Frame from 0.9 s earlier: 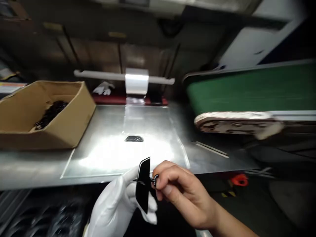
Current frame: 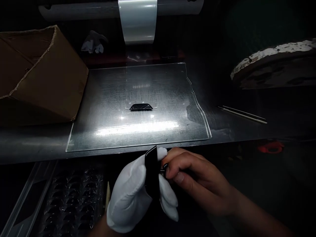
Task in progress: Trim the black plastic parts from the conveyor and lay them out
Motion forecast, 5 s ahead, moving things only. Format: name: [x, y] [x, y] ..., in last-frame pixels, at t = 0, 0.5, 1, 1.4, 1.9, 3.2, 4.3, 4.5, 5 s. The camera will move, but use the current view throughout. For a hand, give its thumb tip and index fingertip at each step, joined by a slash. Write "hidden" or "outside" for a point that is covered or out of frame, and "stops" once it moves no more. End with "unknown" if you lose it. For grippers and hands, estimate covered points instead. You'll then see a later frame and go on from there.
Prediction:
black trapezoid plastic part: [152, 174] [149, 178] [152, 185] [150, 178] [146, 181] hidden [168, 173] [152, 169] [134, 180]
long thin trimming knife: [243, 115] [243, 115] [243, 115] [243, 115] [243, 115] [243, 115] [235, 109] [189, 144] [146, 167]
small black plastic sprue: [164, 169] [162, 173] [161, 175] [159, 176] hidden hidden hidden hidden hidden
left hand: [141, 162]/[164, 149] [136, 168]/[160, 154] [151, 182]/[163, 206] [138, 169]/[162, 185] [133, 180]/[150, 159] unknown
right hand: [174, 176]/[168, 179] [172, 183]/[166, 180] [165, 180]/[161, 174] [161, 176]/[156, 174] [158, 181]/[153, 178] unknown

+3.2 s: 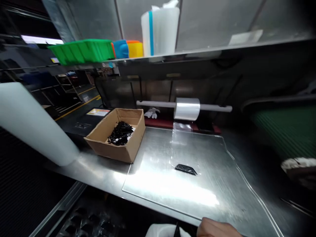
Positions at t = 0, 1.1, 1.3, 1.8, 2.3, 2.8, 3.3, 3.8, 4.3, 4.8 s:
long thin trimming knife: [299, 207] outside outside outside outside outside outside outside outside outside

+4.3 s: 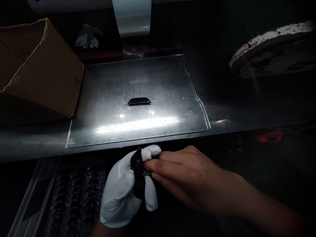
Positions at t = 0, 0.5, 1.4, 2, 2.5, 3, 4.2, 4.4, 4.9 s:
black trapezoid plastic part: [138, 174] [139, 173] [137, 173] [136, 174] [138, 172] [143, 171] [139, 162] stops
long thin trimming knife: [148, 172] [148, 177] [147, 170] [147, 169] [155, 170] [152, 153] [156, 152] [151, 154] [151, 157]
left hand: [133, 169]/[153, 152] [132, 166]/[152, 151] [131, 166]/[152, 150] [130, 166]/[152, 148] [132, 164]/[151, 148] [145, 171]/[157, 164] [138, 157]/[146, 145] [138, 161]/[145, 146] [140, 161]/[146, 144]
right hand: [157, 174]/[144, 168] [156, 181]/[142, 173] [154, 172]/[142, 165] [155, 174]/[143, 169] [165, 172]/[149, 167] [160, 156]/[147, 145] [164, 157]/[157, 155] [159, 158]/[157, 162] [160, 160]/[153, 160]

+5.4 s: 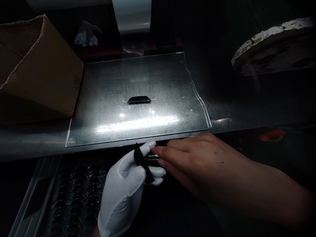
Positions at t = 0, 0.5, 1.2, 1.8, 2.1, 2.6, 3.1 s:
black trapezoid plastic part: [143, 164] [138, 161] [134, 155] [127, 153] [128, 154] stops
long thin trimming knife: [155, 157] [155, 160] [154, 158] [152, 161] [151, 160] [154, 163] [182, 137]
left hand: [145, 160]/[149, 144] [137, 156]/[145, 145] [130, 149]/[138, 142] [122, 148]/[130, 140] [124, 150]/[133, 143] [127, 152]/[134, 141] [126, 151]/[134, 139]
right hand: [170, 162]/[162, 164] [166, 165]/[165, 170] [162, 164]/[164, 169] [159, 164]/[161, 169] [156, 164]/[152, 163] [161, 167]/[167, 172] [188, 141]/[178, 136]

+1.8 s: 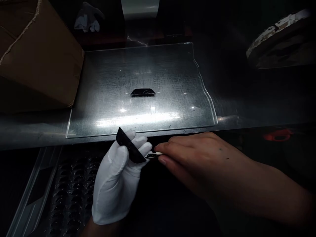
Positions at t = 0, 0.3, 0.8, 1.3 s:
long thin trimming knife: [156, 155] [155, 154] [157, 157] [189, 132]
left hand: [125, 140]/[134, 133] [127, 142]/[136, 135] [131, 144]/[138, 134] [130, 143]/[138, 132]
right hand: [164, 159]/[165, 164] [161, 159]/[155, 157] [165, 162]/[171, 167] [195, 136]/[184, 131]

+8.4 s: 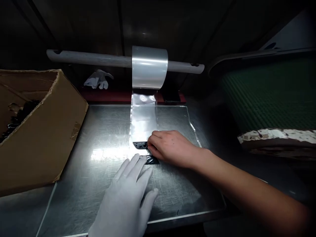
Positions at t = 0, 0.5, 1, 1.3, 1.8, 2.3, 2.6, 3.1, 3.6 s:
black trapezoid plastic part: [143, 145] [143, 143] [143, 143] [143, 143] [143, 143] [143, 143] [143, 143] [143, 143] [131, 157]
long thin trimming knife: [240, 175] [240, 176] [218, 162] [146, 150] [191, 153] [256, 171] [265, 177] stops
clear plastic film strip: [144, 121] [144, 121] [144, 121] [144, 121] [144, 121] [144, 121] [144, 121] [144, 121] [138, 126]
left hand: [151, 186]/[154, 168] [150, 186]/[149, 166] [131, 169]/[132, 153] [131, 154]/[132, 145] [133, 156]/[132, 148] [153, 165]/[157, 163] [148, 168]/[149, 174] [118, 210]/[129, 211] [117, 231]/[133, 230]
right hand: [150, 145]/[153, 147] [235, 170]/[229, 160] [222, 168]/[215, 163] [151, 150]/[150, 150] [198, 155]/[193, 153] [263, 177]/[256, 167] [207, 180]/[197, 174] [149, 217]/[133, 211] [128, 175]/[116, 174]

